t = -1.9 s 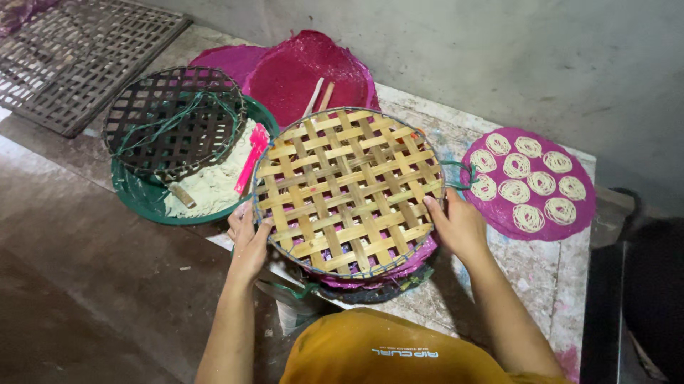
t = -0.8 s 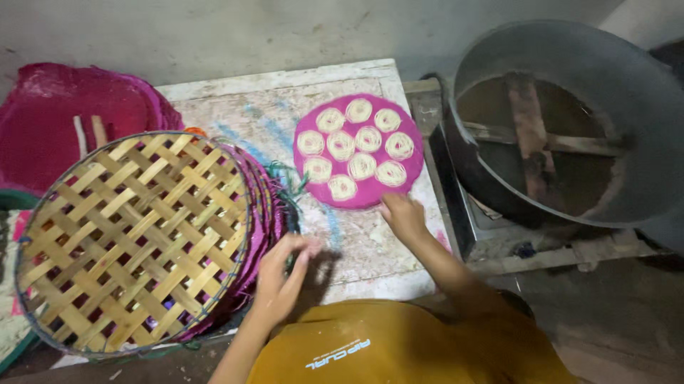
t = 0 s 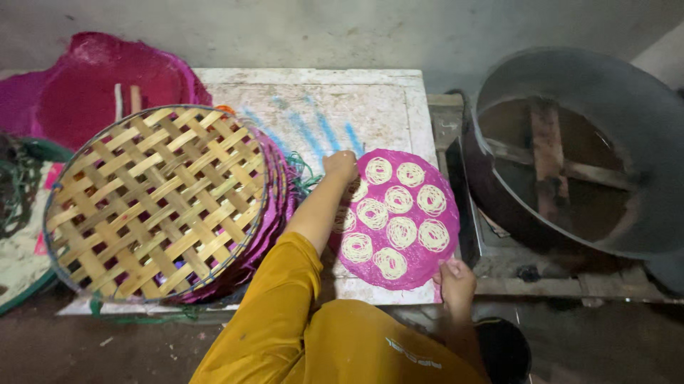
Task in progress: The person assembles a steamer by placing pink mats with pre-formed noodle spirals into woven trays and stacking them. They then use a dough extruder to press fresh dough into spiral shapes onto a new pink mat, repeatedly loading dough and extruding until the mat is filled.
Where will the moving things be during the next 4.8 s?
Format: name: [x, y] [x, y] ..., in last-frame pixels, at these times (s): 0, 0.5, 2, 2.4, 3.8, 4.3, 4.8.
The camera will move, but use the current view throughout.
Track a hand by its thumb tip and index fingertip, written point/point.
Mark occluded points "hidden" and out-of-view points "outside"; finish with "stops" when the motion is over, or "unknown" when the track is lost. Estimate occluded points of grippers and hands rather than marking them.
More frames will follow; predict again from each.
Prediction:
light bamboo woven tray: [156, 203] [156, 203] [156, 203] [156, 203] [166, 283] [433, 219] [598, 179]
pink mat with noodle spirals: [393, 219] [379, 147] [205, 191] [205, 191] [229, 129] [456, 113] [626, 102]
stack of trays and mats with green strings: [267, 208] [267, 208] [267, 208] [241, 279] [183, 286] [424, 233] [560, 203]
left hand: [355, 163]/[353, 161] [307, 78]/[303, 76] [133, 298]/[86, 301] [22, 310]/[41, 306] outside unknown
right hand: [440, 257]/[441, 257] [465, 150]/[467, 153] [287, 142]/[295, 139] [316, 106]/[316, 118] outside unknown

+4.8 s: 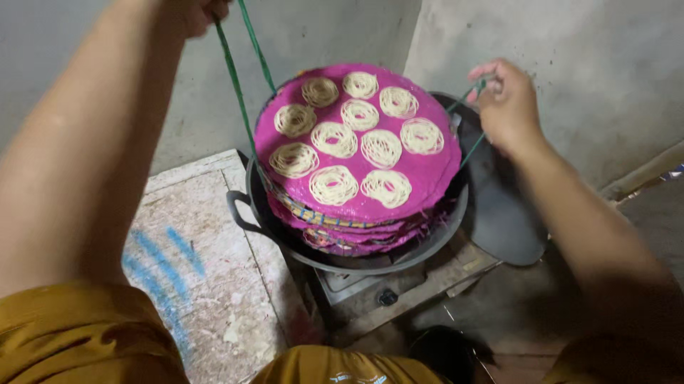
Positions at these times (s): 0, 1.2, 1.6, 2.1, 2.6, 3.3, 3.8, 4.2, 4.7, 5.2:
light bamboo woven tray: [331, 221] [317, 259] [317, 259] hidden hidden hidden hidden hidden hidden hidden
pink mat with noodle spirals: [357, 141] [335, 191] [335, 191] [335, 191] hidden hidden hidden hidden hidden hidden
stack of trays and mats with green strings: [353, 235] [355, 265] [355, 265] [355, 265] hidden hidden hidden hidden hidden hidden
metal pot lid: [504, 208] [481, 191] [489, 183] [444, 150] [363, 178] [358, 183] [353, 171] [353, 171] hidden hidden
black woven tray: outside outside outside outside outside outside outside outside [77, 371] [88, 359]
right hand: [484, 95]/[468, 79] [487, 150]/[482, 151] [509, 128]/[510, 132] [472, 89]/[482, 101] [331, 116]/[358, 124] [318, 122]/[344, 128] [300, 176]/[303, 148] [139, 374]/[139, 364] [108, 381]/[113, 372] [134, 346]/[154, 348]

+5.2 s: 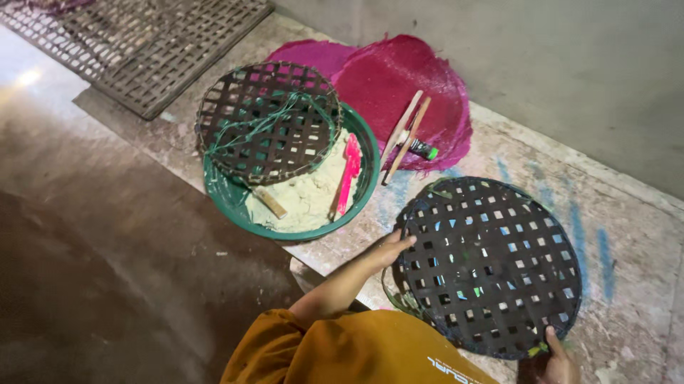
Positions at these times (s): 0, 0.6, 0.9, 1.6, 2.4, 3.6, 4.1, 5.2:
wooden dough extruder: [405, 137] [410, 131] [438, 140] [657, 291] outside [647, 298] [577, 258] [550, 270]
dark red mat: [398, 94] [398, 94] [398, 94] [398, 96] [412, 107] [501, 252] stops
dark brown woven tray with green string: [268, 123] [268, 123] [268, 123] [268, 123] [268, 123] [276, 122] [89, 167] hidden
left hand: [415, 236]/[418, 227] [406, 160]/[386, 136] [440, 169]/[429, 152] [441, 137]/[446, 130] [453, 117]/[449, 118] [275, 172]/[264, 170] [133, 212]/[120, 211] [355, 242]/[356, 216]
right hand: [551, 311]/[541, 318] [562, 309]/[582, 302] [520, 279]/[520, 267] [572, 337]/[569, 305] outside/[629, 367] [600, 344]/[585, 330] [545, 295]/[533, 280] [565, 322]/[528, 318]

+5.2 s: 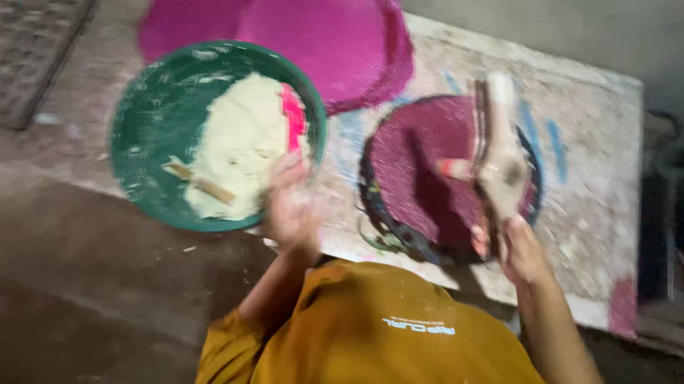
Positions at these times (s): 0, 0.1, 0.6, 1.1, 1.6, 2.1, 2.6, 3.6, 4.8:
wooden dough extruder: [496, 169] [477, 170] [462, 186] [449, 178] [451, 170] [448, 161] [473, 147] [405, 218] [310, 199]
small noodle spiral: hidden hidden hidden [428, 204] [428, 204] [428, 204] [428, 204] hidden [444, 211]
left hand: [299, 202]/[291, 173] [382, 168]/[385, 130] [389, 132]/[402, 148] [377, 135]/[385, 152] [379, 127]/[387, 143] [392, 149]/[414, 162] [426, 201]/[424, 166] [341, 232]/[373, 222] [322, 233]/[324, 226]
right hand: [516, 213]/[484, 219] [518, 214]/[482, 224] [498, 192]/[491, 223] [483, 185]/[489, 205] [487, 177]/[490, 192] [486, 170]/[488, 185] [505, 178]/[492, 176] [517, 204]/[527, 193] [434, 212]/[438, 197]

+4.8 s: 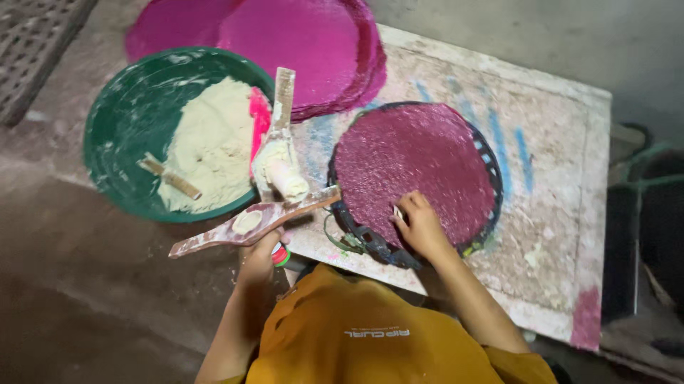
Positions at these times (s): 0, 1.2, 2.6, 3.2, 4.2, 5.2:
wooden dough extruder: [267, 197] [106, 138] [102, 145] [110, 138] [172, 147] [76, 90]
flat wooden dough stick: [171, 178] [171, 178] [207, 195] [177, 135] [138, 145] [139, 160]
left hand: [278, 231]/[281, 225] [134, 159]/[121, 144] [129, 154]/[107, 140] [135, 154]/[103, 126] [192, 166]/[184, 132] [109, 119]/[79, 93]
right hand: [391, 215]/[396, 200] [214, 188]/[189, 157] [239, 197]/[243, 194] [239, 140]/[235, 137] [194, 157]/[186, 150] [203, 170]/[184, 144]

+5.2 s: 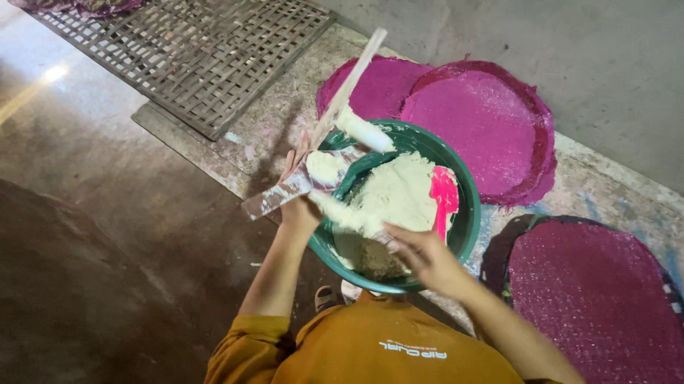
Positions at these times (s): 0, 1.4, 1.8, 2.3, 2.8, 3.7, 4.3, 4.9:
wooden dough extruder: [329, 149] [622, 355] [660, 336] [605, 318] [598, 305] [594, 293] [600, 289] [573, 253]
flat wooden dough stick: [353, 218] [368, 258] stops
left hand: [342, 178]/[331, 152] [592, 370]/[604, 329] [656, 366]/[664, 306] [537, 244]/[549, 241] [529, 232]/[539, 236] [525, 286]/[526, 271] [525, 207]/[560, 215] [499, 190]/[512, 204]
right hand: [397, 239]/[388, 212] outside outside/[645, 363] [655, 352]/[619, 382] [642, 343]/[631, 376] [644, 334]/[614, 343] [639, 310]/[607, 335] [613, 280]/[601, 296]

